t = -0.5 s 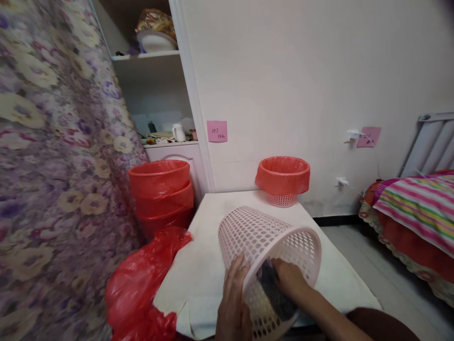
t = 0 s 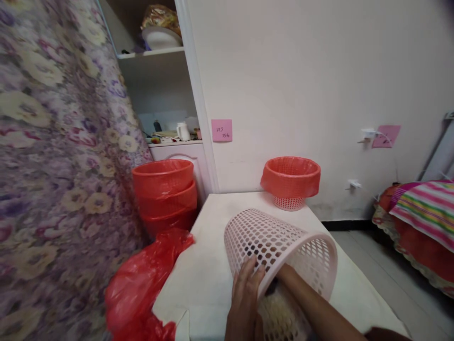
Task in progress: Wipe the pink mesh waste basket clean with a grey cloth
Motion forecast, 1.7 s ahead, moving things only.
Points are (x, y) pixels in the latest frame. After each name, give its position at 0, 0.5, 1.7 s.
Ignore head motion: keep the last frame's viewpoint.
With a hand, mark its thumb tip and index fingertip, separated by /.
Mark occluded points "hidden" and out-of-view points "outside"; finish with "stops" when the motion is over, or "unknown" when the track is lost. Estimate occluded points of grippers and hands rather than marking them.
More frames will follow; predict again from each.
pink mesh waste basket: (278, 266) (280, 273) (297, 266)
grey cloth: (281, 289) (279, 278) (297, 304)
left hand: (253, 312)/(261, 273) (249, 314)/(261, 271) (269, 296)/(268, 263)

